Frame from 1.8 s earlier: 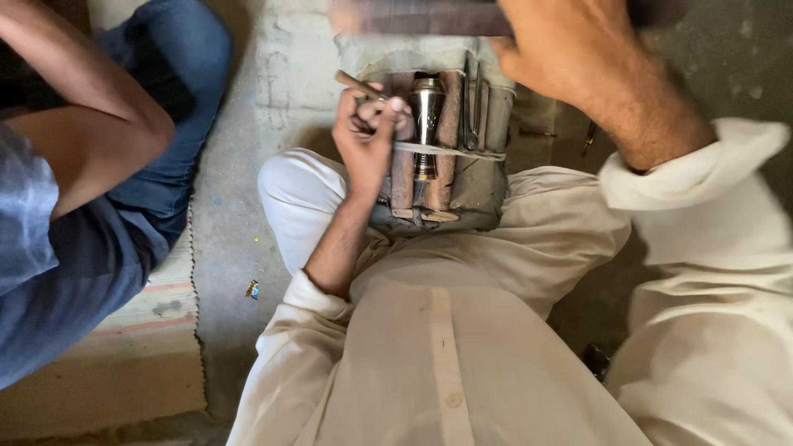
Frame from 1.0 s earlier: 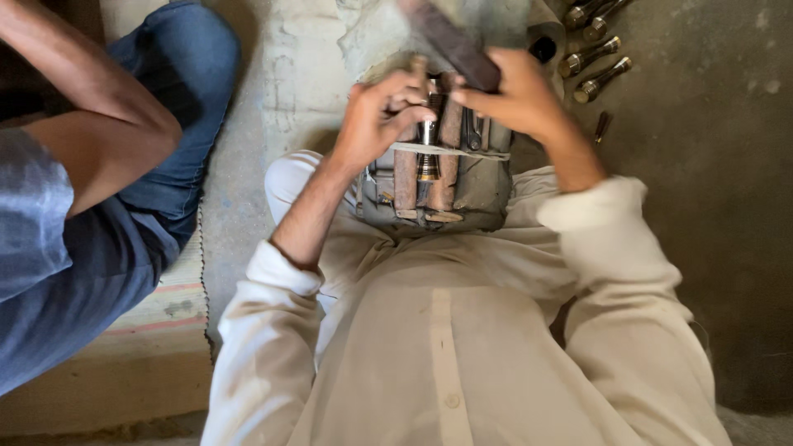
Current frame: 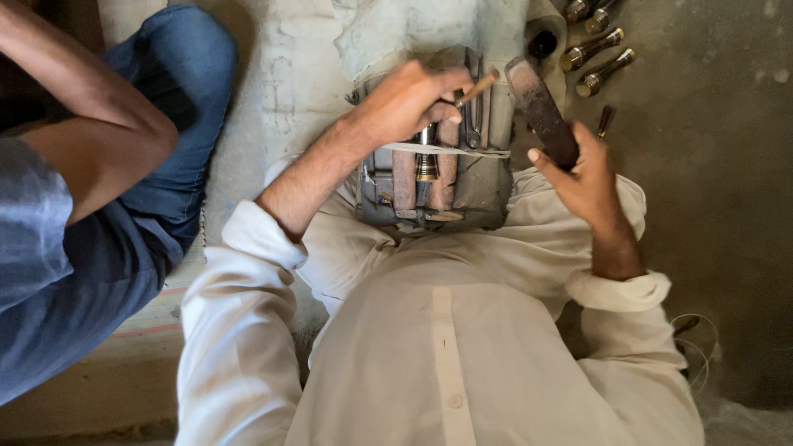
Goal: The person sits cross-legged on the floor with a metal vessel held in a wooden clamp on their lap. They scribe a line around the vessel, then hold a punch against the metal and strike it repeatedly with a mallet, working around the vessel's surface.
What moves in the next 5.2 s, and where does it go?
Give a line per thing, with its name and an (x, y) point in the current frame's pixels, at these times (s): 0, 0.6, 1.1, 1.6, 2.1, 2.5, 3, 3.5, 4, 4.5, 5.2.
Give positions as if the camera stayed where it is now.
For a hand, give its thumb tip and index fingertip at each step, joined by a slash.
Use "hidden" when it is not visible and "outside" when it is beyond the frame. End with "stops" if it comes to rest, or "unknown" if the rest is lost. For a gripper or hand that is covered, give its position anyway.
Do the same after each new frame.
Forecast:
small wooden-handled punch: (472, 93) (468, 110) (426, 76) (416, 93) (444, 93) (438, 87) (460, 86) (471, 101) (471, 109) (352, 93) (430, 56)
dark flat wooden mallet: (556, 133) (552, 142) (551, 144) (540, 54) (571, 64) (573, 75) (566, 85) (560, 113) (552, 130) (449, 77) (513, 95)
left hand: (460, 115)/(469, 84) (442, 111)/(470, 98) (432, 99)/(432, 77) (428, 108)/(415, 90) (445, 108)/(437, 87) (442, 108)/(429, 88) (447, 110)/(454, 79) (453, 119)/(468, 99) (455, 125)/(474, 101) (374, 121)/(365, 94) (432, 93)/(431, 66)
right hand: (531, 152)/(548, 138) (539, 149)/(569, 126) (533, 157)/(554, 141) (542, 82)/(559, 53) (570, 84)/(583, 57) (555, 84)/(578, 75) (554, 108)/(570, 83) (543, 128)/(567, 112) (539, 146)/(562, 127) (418, 96)/(436, 79) (492, 110)/(481, 90)

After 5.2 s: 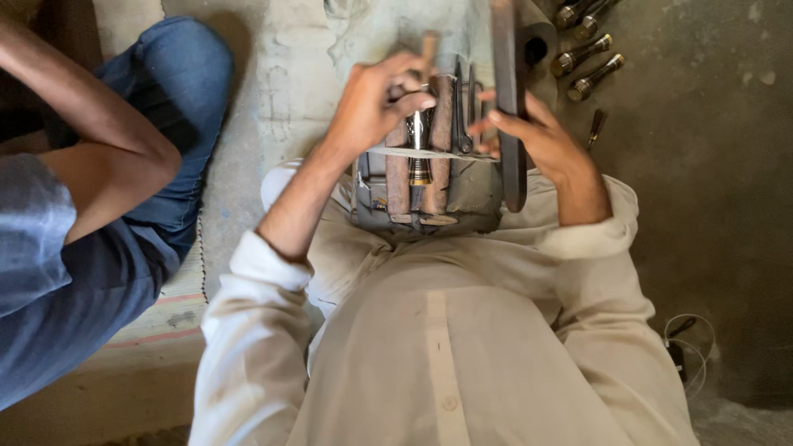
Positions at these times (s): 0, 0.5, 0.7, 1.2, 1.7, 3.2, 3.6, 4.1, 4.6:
small wooden-handled punch: (426, 64) (460, 87) (473, 98) (470, 103) (466, 92) (434, 69) (450, 81) (468, 95) (371, 53)
dark flat wooden mallet: (509, 102) (554, 115) (557, 117) (592, 123) (578, 103) (562, 67) (586, 73) (611, 91) (457, 79)
left hand: (429, 100)/(428, 75) (447, 107)/(455, 80) (448, 105)/(477, 83) (451, 115)/(472, 90) (453, 109)/(467, 82) (443, 93)/(438, 74) (449, 104)/(445, 79) (455, 107)/(466, 86) (392, 79)/(385, 57)
right hand: (489, 117)/(478, 97) (544, 126)/(566, 101) (548, 133)/(571, 102) (560, 145)/(586, 122) (569, 121)/(590, 89) (540, 98)/(556, 67) (580, 81)/(590, 53) (588, 107)/(611, 86) (428, 105)/(454, 87)

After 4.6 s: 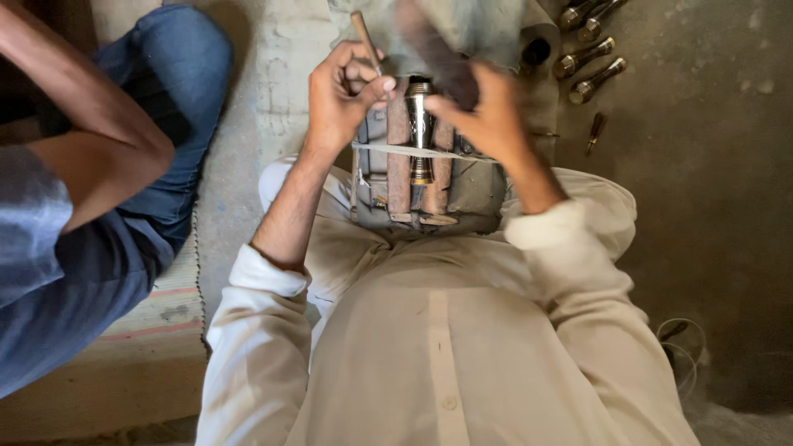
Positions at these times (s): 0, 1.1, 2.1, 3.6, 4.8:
small wooden-handled punch: (369, 47) (454, 81) (407, 81) (448, 76) (394, 81)
dark flat wooden mallet: (456, 77) (565, 97) hidden (621, 55) hidden
left hand: (390, 75)/(384, 52) (440, 100)/(442, 78) (429, 93)/(409, 87) (440, 98)/(441, 72) (418, 92)/(402, 84)
right hand: (426, 102)/(452, 84) (559, 118)/(574, 81) unknown

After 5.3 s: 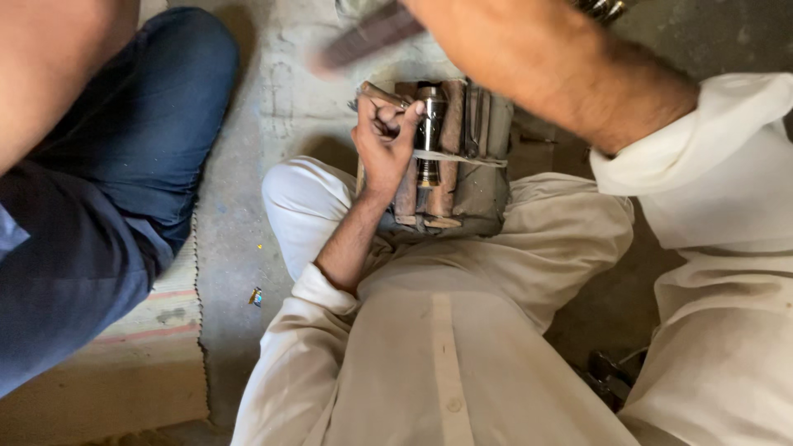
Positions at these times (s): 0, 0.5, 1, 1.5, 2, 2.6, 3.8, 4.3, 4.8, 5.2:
small wooden-handled punch: (388, 98) (382, 100) (339, 108) (396, 62) (441, 85) (452, 89) (417, 79) (386, 95) (384, 101) (414, 85)
dark flat wooden mallet: hidden (419, 43) (426, 89) (450, 73) (543, 96) (554, 105) (549, 48) (481, 20) (487, 40) (523, 67)
engraved black and brass vessel: (429, 134) (429, 134) (417, 136) (406, 131) (415, 134) stops
left hand: (417, 105)/(396, 107) (406, 101)/(391, 99) (365, 118)/(349, 96) (409, 97)/(406, 69) (433, 111)/(434, 79) (437, 107)/(446, 81) (424, 93)/(418, 76) (410, 100)/(384, 109) (411, 107)/(389, 110) (425, 105)/(414, 80)

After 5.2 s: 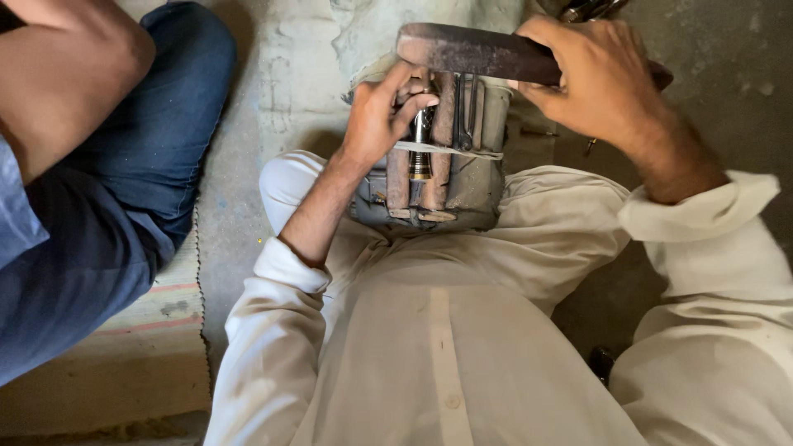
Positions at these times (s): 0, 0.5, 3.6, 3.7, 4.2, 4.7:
small wooden-handled punch: (421, 79) (446, 75) (441, 80) (448, 81) (445, 84) (466, 93)
dark flat wooden mallet: (533, 59) (579, 57) (578, 23) (591, 30) (615, 33) (606, 71)
left hand: (432, 99)/(421, 74) (444, 99)/(440, 74) (441, 95)/(443, 73) (445, 102)/(450, 74) (441, 108)/(446, 81) (451, 112)/(460, 92)
right hand: (522, 80)/(524, 44) (578, 85)/(579, 44) (575, 48)/outside (594, 64)/(577, 14) (594, 63)/(621, 13) (597, 108)/(604, 74)

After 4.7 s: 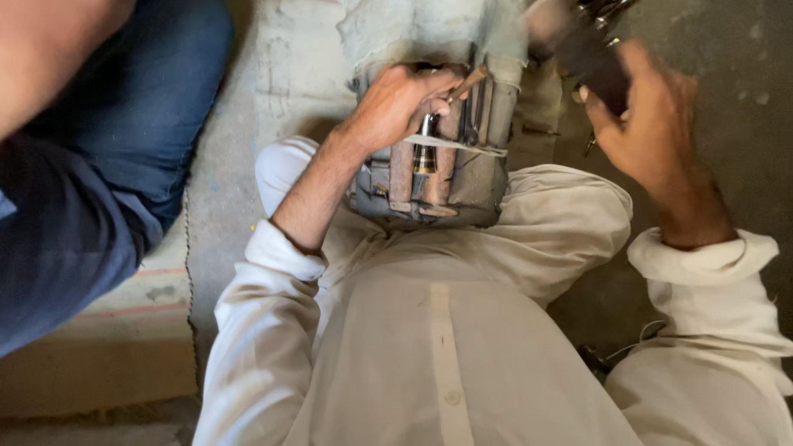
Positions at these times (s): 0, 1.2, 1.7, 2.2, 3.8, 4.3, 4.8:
small wooden-handled punch: (462, 87) (396, 75) (402, 85) (440, 73) (394, 81) (386, 94) (366, 83)
dark flat wooden mallet: (601, 72) hidden hidden hidden hidden hidden (491, 11)
left hand: (446, 106)/(456, 85) (419, 89)/(404, 77) (427, 95)/(411, 82) (440, 96)/(438, 68) (415, 96)/(400, 83) (417, 102)/(396, 106) (389, 91)/(375, 74)

